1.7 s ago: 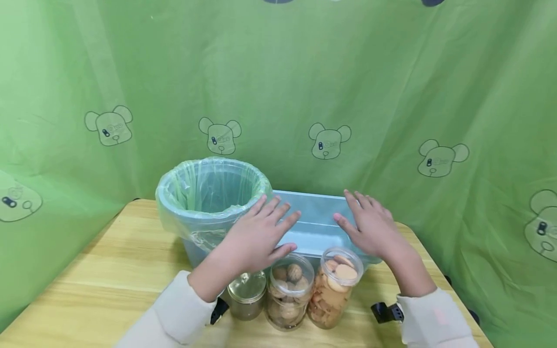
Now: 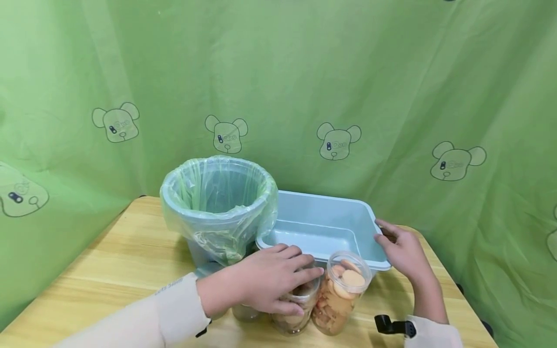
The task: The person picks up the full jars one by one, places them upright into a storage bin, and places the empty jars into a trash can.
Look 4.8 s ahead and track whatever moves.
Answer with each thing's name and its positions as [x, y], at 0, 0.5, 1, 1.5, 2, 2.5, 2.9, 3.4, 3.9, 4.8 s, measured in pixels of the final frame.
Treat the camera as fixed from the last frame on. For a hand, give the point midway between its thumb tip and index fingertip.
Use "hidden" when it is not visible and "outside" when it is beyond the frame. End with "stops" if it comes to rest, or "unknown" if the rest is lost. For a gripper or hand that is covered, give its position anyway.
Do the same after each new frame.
clear jar of walnuts: [294, 298] [295, 300] [295, 307] [296, 306] [295, 306] [294, 302] [296, 291] [295, 269] [293, 245] [304, 211]
left hand: [327, 289] [326, 292] [329, 295] [323, 290] [321, 293] [324, 283] [326, 270] [324, 248] [324, 223] [333, 195]

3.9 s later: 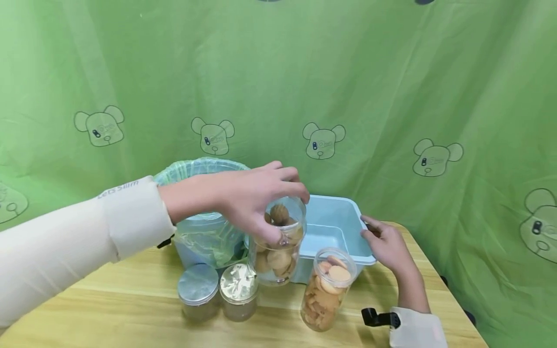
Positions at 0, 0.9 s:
clear jar of walnuts: [278, 242] [289, 208]
left hand: [308, 219] [317, 192]

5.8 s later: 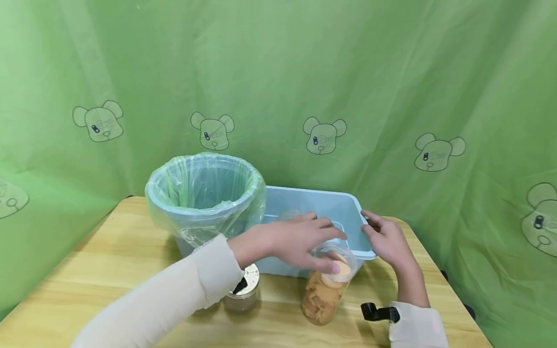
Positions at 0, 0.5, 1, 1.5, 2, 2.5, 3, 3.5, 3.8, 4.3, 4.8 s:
clear jar of round biscuits: [328, 283] [328, 283] [329, 285] [335, 284] [339, 264] [343, 240] [340, 214] [339, 201] [341, 201] [339, 213] [336, 225]
left hand: [356, 251] [366, 271] [366, 274] [372, 274] [378, 251] [379, 219] [377, 194] [375, 182] [374, 183] [371, 195] [367, 211]

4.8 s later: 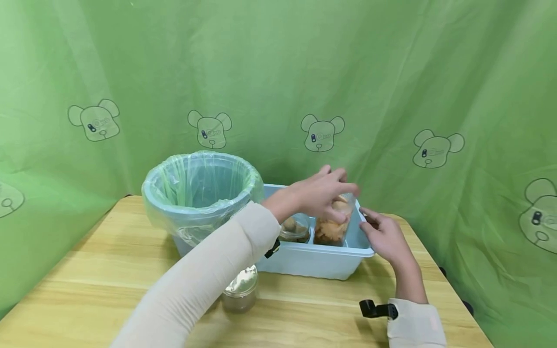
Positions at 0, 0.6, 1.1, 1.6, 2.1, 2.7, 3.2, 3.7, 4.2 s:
left hand: [364, 208] [363, 221] [362, 225] [364, 223] [365, 223] [361, 215] [354, 204] [333, 189] [295, 181]

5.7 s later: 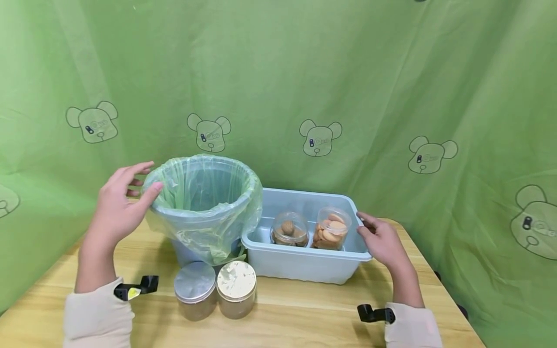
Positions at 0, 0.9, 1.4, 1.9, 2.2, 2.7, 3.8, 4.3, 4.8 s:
left hand: [174, 174] [165, 184] stops
right hand: [371, 217] [372, 217] [371, 216] [373, 213] [378, 205] [352, 198] [265, 252] [245, 288] [239, 291]

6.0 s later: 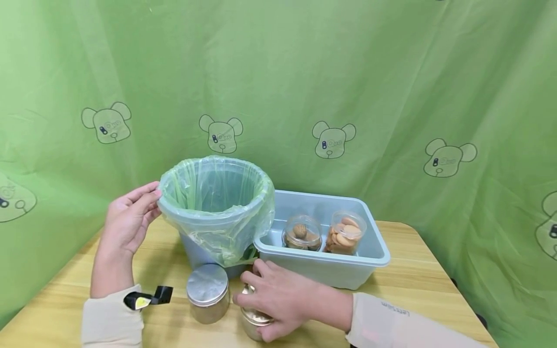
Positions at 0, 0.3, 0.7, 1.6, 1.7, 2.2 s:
empty jar with gold lid: [259, 309] [261, 309] [265, 305] [261, 266] [257, 257] [246, 215]
right hand: [262, 313] [266, 312] [270, 308] [264, 262] [261, 255] [247, 215]

